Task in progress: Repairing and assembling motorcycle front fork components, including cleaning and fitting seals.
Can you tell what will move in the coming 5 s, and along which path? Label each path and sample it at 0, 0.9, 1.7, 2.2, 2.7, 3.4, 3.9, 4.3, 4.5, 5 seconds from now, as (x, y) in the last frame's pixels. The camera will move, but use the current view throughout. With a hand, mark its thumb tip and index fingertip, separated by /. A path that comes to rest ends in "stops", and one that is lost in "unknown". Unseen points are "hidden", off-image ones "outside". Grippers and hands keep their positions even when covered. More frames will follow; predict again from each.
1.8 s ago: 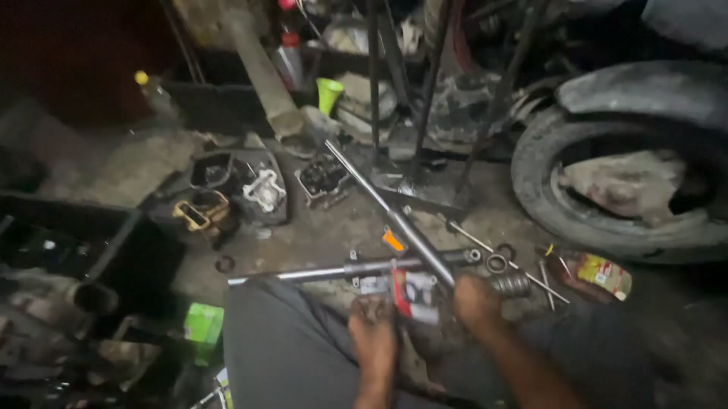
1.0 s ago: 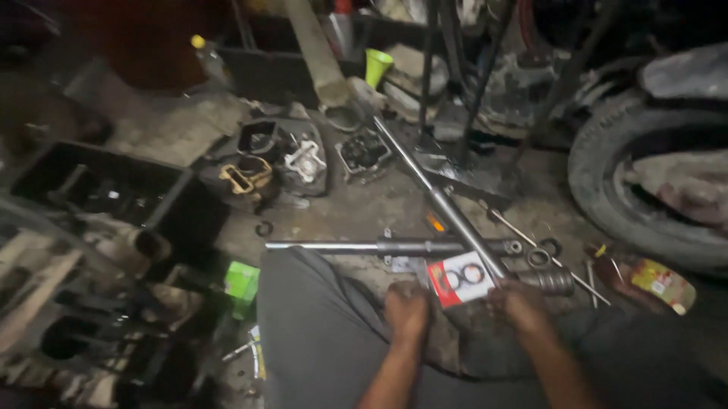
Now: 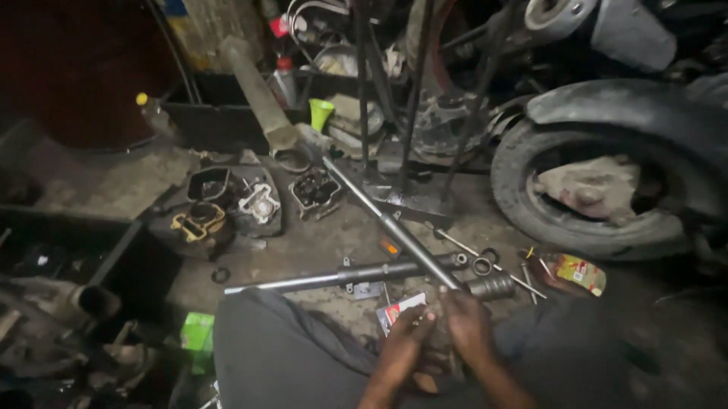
red and white seal packet: (403, 314) (425, 293) (418, 306) (406, 315) (424, 295) (446, 275) (419, 295) (429, 301) stops
dirty brown rag: (435, 347) (401, 316) (389, 297) hidden hidden (406, 318) (402, 315) (409, 318) stops
left hand: (432, 313)/(431, 306) (395, 308)/(380, 300) (389, 295)/(371, 277) unknown
right hand: (445, 292)/(439, 299) (423, 316)/(420, 298) (428, 311)/(422, 294) (428, 317)/(405, 288) (416, 302)/(418, 290) (462, 292)/(478, 267) (444, 296)/(437, 292) (436, 299)/(432, 293) stops

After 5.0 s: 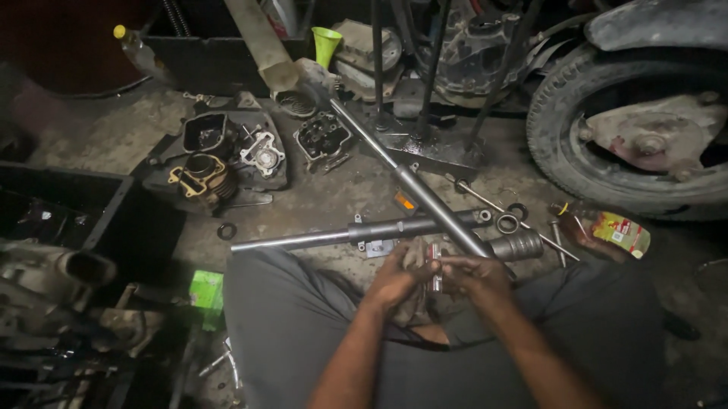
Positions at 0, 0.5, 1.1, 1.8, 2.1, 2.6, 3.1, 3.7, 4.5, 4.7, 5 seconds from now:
dirty brown rag: (414, 286) (417, 288) (421, 293) (420, 292) (422, 293) (423, 292) (425, 291) (423, 297) (418, 309) (415, 308) (410, 301)
left hand: (439, 265)/(420, 243) (438, 264)/(408, 243) (436, 261)/(402, 241) (439, 263)/(410, 240) (438, 264)/(409, 239) (436, 268)/(408, 237) (440, 267)/(410, 239) (441, 266)/(406, 238) (425, 269)/(400, 249) (421, 269)/(395, 249) (412, 261)/(395, 254)
right hand: (446, 269)/(441, 262) (445, 269)/(441, 260) (437, 275)/(432, 257) (440, 277)/(433, 260) (445, 268)/(439, 263) (444, 266)/(439, 263) (445, 267)/(440, 262) (439, 272)/(435, 267) (455, 274)/(460, 269) (460, 271)/(465, 263) (462, 274)/(466, 260)

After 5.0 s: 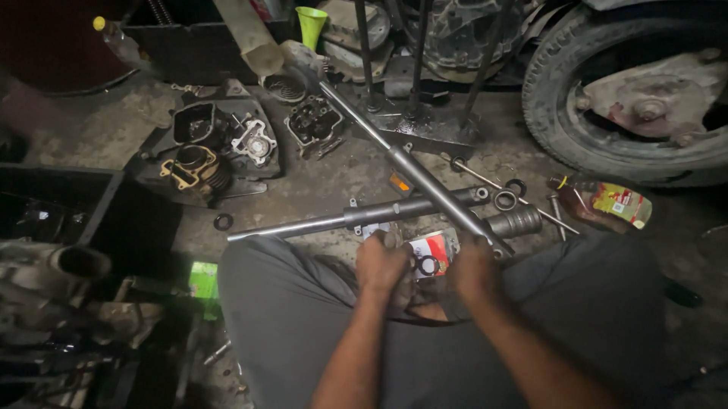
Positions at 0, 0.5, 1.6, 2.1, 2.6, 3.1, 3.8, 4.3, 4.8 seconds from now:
dirty brown rag: (402, 286) (410, 280) (409, 302) stops
black rubber fork seal: hidden hidden (455, 233) (436, 240) (415, 248) (408, 240) (380, 222) (393, 226) (408, 231)
left hand: (407, 247)/(391, 240) (421, 248)/(398, 236) (348, 233)/(338, 216) (433, 245)/(434, 217) (413, 229)/(420, 219) (422, 232)/(422, 215) (392, 229)/(375, 202) unknown
right hand: (459, 257)/(463, 244) (426, 293)/(430, 263) (450, 251)/(482, 203) (433, 258)/(451, 218) (439, 259)/(424, 232) (452, 271)/(427, 234) (480, 204)/(470, 165) (449, 127)/(461, 89) (462, 254)/(454, 212)

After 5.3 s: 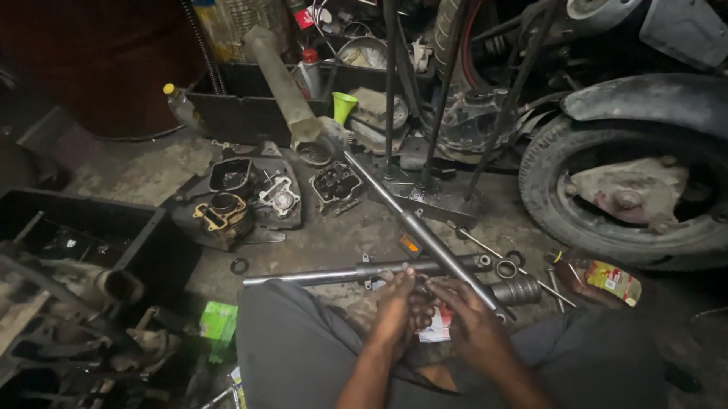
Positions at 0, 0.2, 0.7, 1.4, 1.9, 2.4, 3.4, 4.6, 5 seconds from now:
dirty brown rag: (412, 349) (412, 349) (412, 349) (412, 349) hidden hidden (446, 311) (436, 314) (446, 312)
black rubber fork seal: (419, 298) (418, 298) (419, 301) (410, 296) (398, 274) (394, 294) (399, 276) (430, 305) (400, 291)
left hand: (408, 271)/(422, 278) (408, 273)/(420, 282) (409, 277)/(425, 285) (427, 290)/(425, 286) (413, 280)/(404, 258) (403, 292)/(389, 281) (392, 268)/(397, 261) (444, 312)/(440, 283) (421, 296)/(416, 274)
right hand: (459, 323)/(430, 284) (456, 321)/(426, 288) (454, 317)/(424, 299) (456, 325)/(428, 296) (492, 256)/(489, 219) (499, 180)/(501, 140) (483, 281)/(484, 283) (443, 302)/(466, 262) (471, 302)/(474, 270)

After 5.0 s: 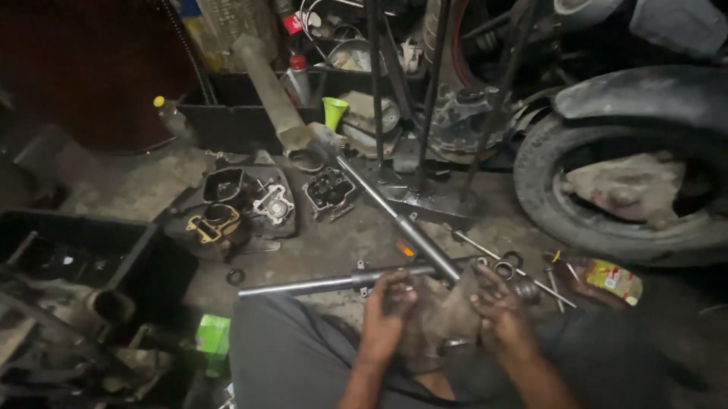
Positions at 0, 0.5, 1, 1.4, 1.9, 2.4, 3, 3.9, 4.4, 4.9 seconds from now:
dirty brown rag: (444, 318) (455, 313) (438, 313) (444, 338) (439, 330) (436, 319) (434, 320) (431, 331) (434, 323) (432, 319)
black rubber fork seal: (399, 298) (429, 301) (438, 322) (437, 322) (438, 317) (438, 319) (438, 318) (431, 318) (434, 323) (435, 315)
left hand: (420, 301)/(414, 279) (413, 283)/(430, 292) (435, 300)/(445, 310) (438, 307)/(446, 325) (453, 327)/(450, 307) (436, 310)/(439, 313) (442, 319)/(438, 301) (433, 313)/(437, 308) (440, 321)/(438, 320) (435, 309)/(435, 314)
right hand: (475, 304)/(477, 271) (471, 307)/(463, 276) (449, 317)/(448, 312) (447, 326)/(451, 321) (449, 319)/(451, 314) (447, 321)/(451, 317) (446, 319)/(448, 311) (443, 319)/(448, 313) (443, 326)/(448, 319) (444, 324)/(450, 321)

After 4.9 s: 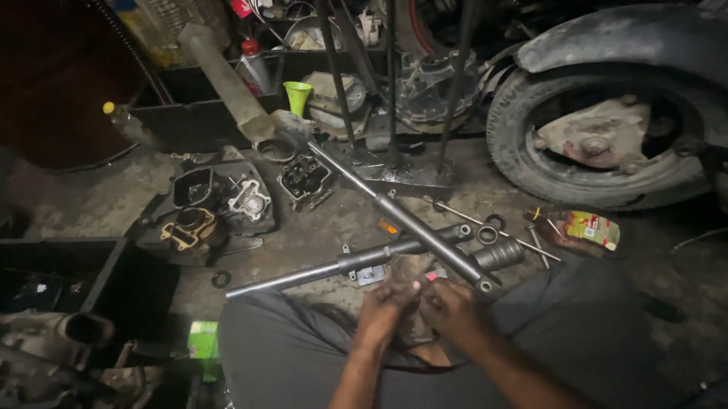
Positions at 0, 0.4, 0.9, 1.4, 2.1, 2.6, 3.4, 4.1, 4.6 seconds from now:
dirty brown rag: (412, 298) (415, 297) (412, 303) (421, 303) (413, 304) (410, 297) (420, 300) (422, 309) (419, 314)
black rubber fork seal: (414, 293) (412, 296) (412, 295) (418, 290) (413, 296) (388, 284) (397, 285) (397, 273) (399, 281)
left hand: (413, 288)/(415, 292) (410, 285)/(408, 279) (411, 287)/(411, 303) (427, 295)/(430, 277) (417, 295)/(418, 297) (404, 290)/(399, 266) (408, 291)/(406, 263) (400, 282)/(392, 252) (411, 289)/(406, 258)
right hand: (424, 301)/(429, 297) (421, 302)/(426, 299) (421, 304)/(426, 296) (428, 294)/(432, 290) (424, 303)/(428, 300) (431, 289)/(434, 285) (424, 288)/(422, 281) (438, 274)/(433, 268) (433, 297)/(411, 271)

